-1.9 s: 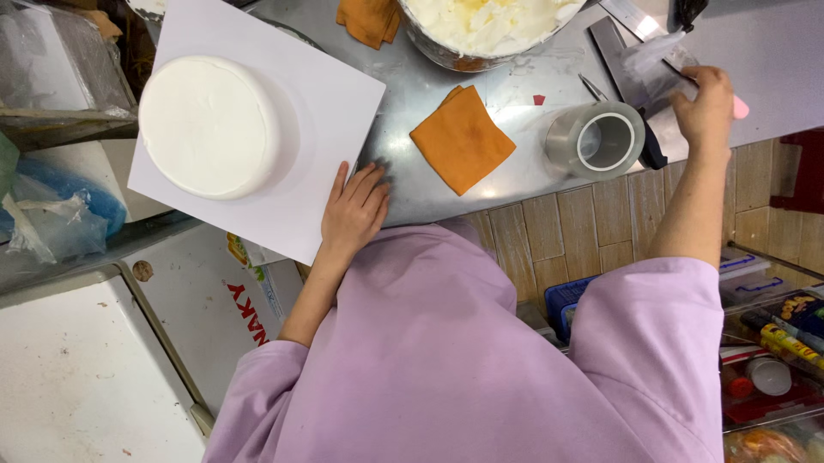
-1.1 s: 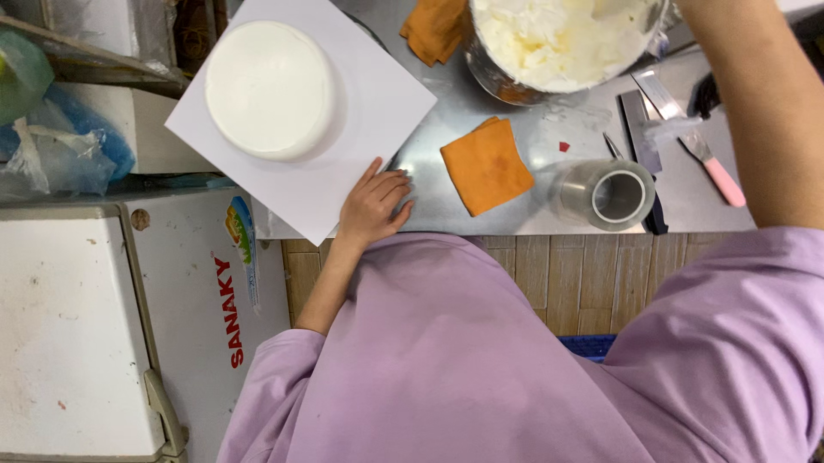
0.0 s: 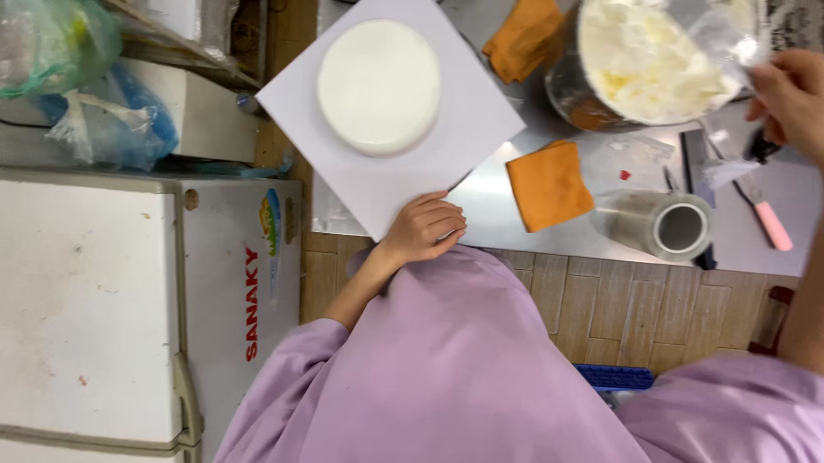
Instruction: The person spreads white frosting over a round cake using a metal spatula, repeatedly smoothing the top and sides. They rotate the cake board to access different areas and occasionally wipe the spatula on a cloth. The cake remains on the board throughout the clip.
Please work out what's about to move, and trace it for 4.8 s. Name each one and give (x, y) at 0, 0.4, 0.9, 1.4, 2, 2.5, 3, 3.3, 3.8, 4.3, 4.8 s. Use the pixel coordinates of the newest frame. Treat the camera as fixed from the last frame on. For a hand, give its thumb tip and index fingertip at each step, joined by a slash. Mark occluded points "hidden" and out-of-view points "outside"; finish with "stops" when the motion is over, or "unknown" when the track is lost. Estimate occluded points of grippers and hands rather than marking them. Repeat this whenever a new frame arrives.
round white cake on square board: (384, 98) (376, 102) (372, 97) (369, 95) (383, 91) (411, 94) (431, 95) (432, 99) (432, 99) (439, 97) (446, 111)
long metal spatula with pink handle: (736, 51) (457, 119) (429, 130) (415, 136) (433, 121) (714, 59) (743, 61) (678, 75) (696, 50) (670, 106) (499, 128)
left hand: (459, 228)/(458, 225) (355, 225)/(360, 215) (338, 219)/(348, 207) (334, 219)/(345, 207) (300, 173)/(277, 139) (344, 172)/(306, 138) (348, 143)/(327, 112) (349, 145)/(331, 115) (350, 147)/(332, 116) (352, 142)/(334, 112) (346, 127)/(334, 92)
right hand: (751, 74)/(750, 76) (496, 174)/(483, 136) (463, 157)/(448, 138) (447, 161)/(432, 144) (471, 144)/(454, 128) (702, 101)/(696, 95) (779, 70)/(782, 63) (696, 82)/(703, 72) (722, 53)/(726, 54) (681, 169)/(668, 118) (525, 165)/(517, 147)

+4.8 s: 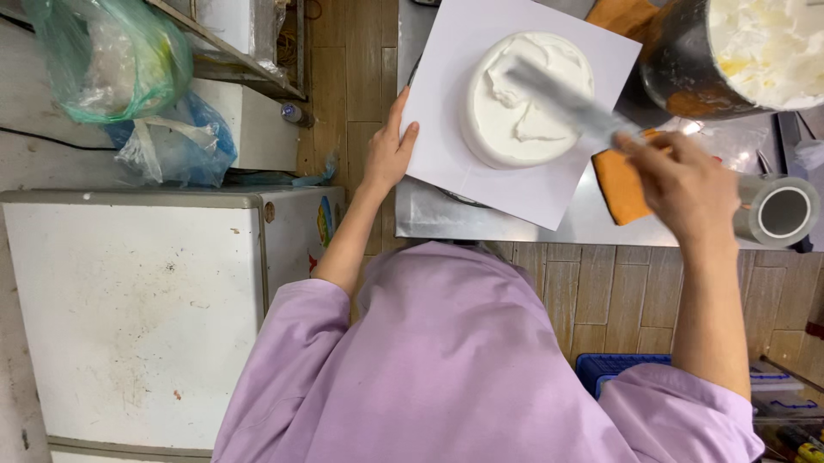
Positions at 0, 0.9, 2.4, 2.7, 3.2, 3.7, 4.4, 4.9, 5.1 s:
round white cake on square board: (523, 103) (502, 87) (471, 110) (471, 111) (479, 101) (482, 96) (500, 108) (492, 108) (496, 113)
long metal spatula with pink handle: (599, 121) (564, 96) (494, 142) (516, 147) (516, 124) (553, 103) (556, 129) (570, 108) (549, 125)
left hand: (415, 123)/(404, 87) (440, 205)/(405, 156) (414, 244)/(417, 209) (415, 251)/(418, 220) (391, 182)/(392, 180) (404, 199)/(411, 186) (400, 186)/(403, 171) (400, 209)/(406, 193) (388, 186)/(388, 164)
right hand: (628, 158)/(620, 140) (573, 147)/(569, 123) (511, 195)/(509, 168) (544, 195)/(543, 181) (549, 161)/(542, 137) (589, 139)/(588, 119) (593, 160)/(591, 146) (600, 145)/(602, 126) (582, 162)/(580, 141)

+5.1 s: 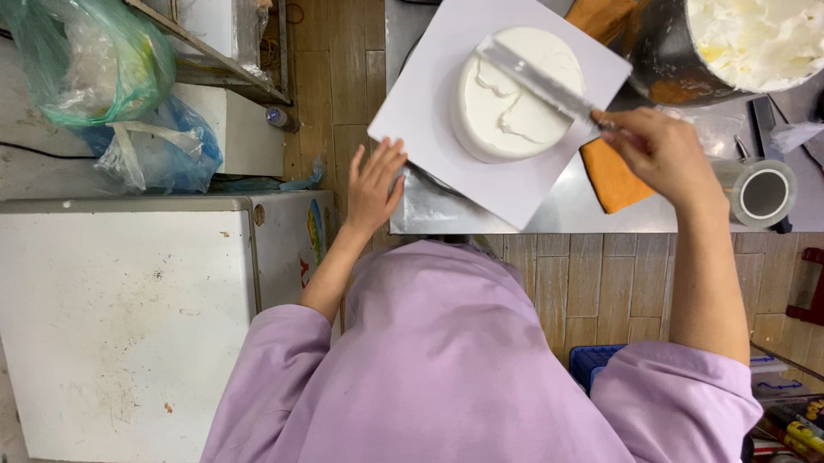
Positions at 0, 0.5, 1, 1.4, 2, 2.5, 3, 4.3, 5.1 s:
round white cake on square board: (512, 98) (501, 95) (487, 95) (483, 100) (505, 98) (501, 96) (495, 100) (500, 83) (501, 82)
long metal spatula with pink handle: (570, 103) (765, 59) (699, 80) (650, 95) (583, 116) (556, 119) (553, 142) (557, 131) (569, 79)
left hand: (405, 175)/(406, 153) (439, 203)/(443, 191) (449, 208)/(458, 203) (455, 208)/(462, 202) (458, 211)/(465, 202) (456, 215)/(461, 206) (453, 217)/(457, 212) (423, 153)/(416, 124) (424, 153)/(413, 118)
right hand: (605, 137)/(602, 117) (743, 111)/(765, 81) (821, 96)/outside (822, 94)/outside (636, 168)/(624, 137) (583, 156)/(578, 138) (586, 174)/(587, 157) (592, 154)/(586, 138) (594, 126)/(589, 104)

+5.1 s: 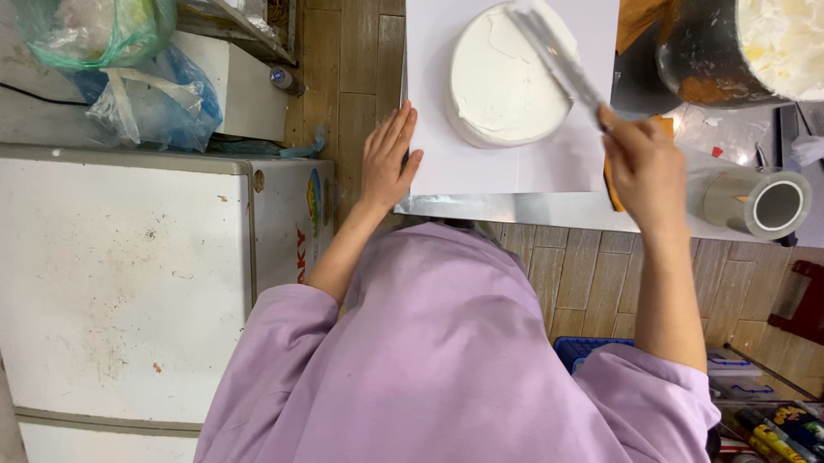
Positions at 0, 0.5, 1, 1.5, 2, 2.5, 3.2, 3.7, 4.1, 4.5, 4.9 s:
round white cake on square board: (511, 82) (505, 85) (498, 89) (508, 88) (504, 70) (487, 57) (479, 53) (484, 56) (480, 75) (509, 68) (517, 73)
long metal spatula with pink handle: (582, 90) (608, 95) (597, 151) (566, 185) (568, 168) (777, 68) outside (816, 101) (762, 97) (712, 92) (570, 129)
left hand: (422, 149)/(414, 110) (349, 111)/(386, 110) (348, 144)/(410, 150) (371, 129)/(433, 139) (387, 142)/(454, 164) (329, 105)/(406, 107) (423, 131)/(436, 129) (445, 145)/(450, 134) (449, 166)/(457, 158) (459, 165)/(456, 166) (430, 145)/(437, 140)
right hand: (602, 143)/(600, 119) (630, 146)/(629, 125) (609, 201)/(614, 181) (580, 234)/(587, 210) (581, 217)/(586, 191) (741, 128)/(773, 96) outside unknown

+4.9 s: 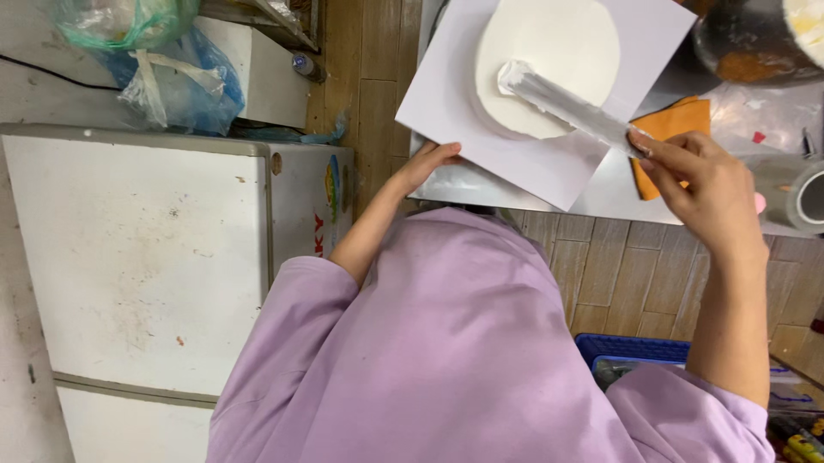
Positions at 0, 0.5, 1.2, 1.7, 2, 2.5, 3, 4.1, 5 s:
round white cake on square board: (547, 68) (543, 69) (540, 69) (545, 65) (551, 68) (535, 59) (541, 45) (532, 51) (512, 66)
long metal spatula with pink handle: (608, 129) (596, 137) (605, 89) (578, 100) (631, 82) (601, 96) (596, 81) (596, 141) (576, 150)
left hand: (455, 143)/(461, 138) (447, 133)/(459, 136) (454, 147)/(462, 144) (441, 150)/(432, 121) (438, 131)/(432, 100) (375, 111)/(439, 110) (354, 109)/(411, 87) (361, 108)/(428, 113) (365, 109)/(421, 110)
right hand: (648, 166)/(643, 145) (633, 169)/(629, 150) (621, 125)/(628, 99) (596, 138)/(598, 113) (649, 128)/(656, 110) (638, 113)/(635, 93) (638, 100)/(632, 77) (617, 177)/(626, 154) (579, 200)/(592, 178)

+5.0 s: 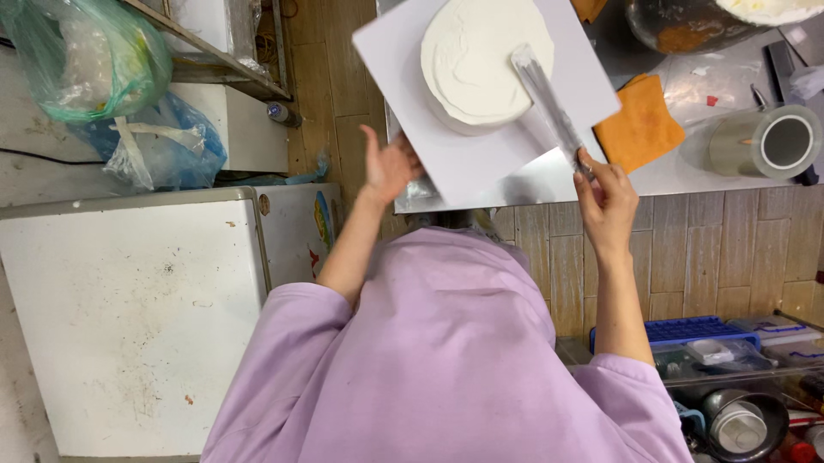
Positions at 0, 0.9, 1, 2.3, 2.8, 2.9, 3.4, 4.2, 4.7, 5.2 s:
round white cake on square board: (487, 67) (492, 48) (486, 50) (577, 29) (590, 14) (582, 15) (551, 258) stops
long metal spatula with pink handle: (564, 129) (551, 125) (548, 124) (739, 48) (737, 71) (726, 54) (588, 146) (420, 284) (358, 384) (446, 310)
left hand: (357, 129)/(409, 123) (344, 133)/(396, 121) (380, 138)/(434, 136) (373, 132)/(425, 126) (436, 130)/(452, 132) (439, 132)/(446, 133) (391, 161)/(390, 156) (339, 404)/(333, 391) outside/(262, 454) (332, 318)/(324, 302)
right hand: (576, 174)/(585, 151) (567, 165)/(573, 140) (563, 167)/(569, 141) (708, 97)/(739, 58) (737, 81)/(744, 62) (727, 66)/(725, 55) (594, 178)/(586, 169) (444, 322)/(427, 306) (365, 424)/(367, 419) (429, 346)/(429, 340)

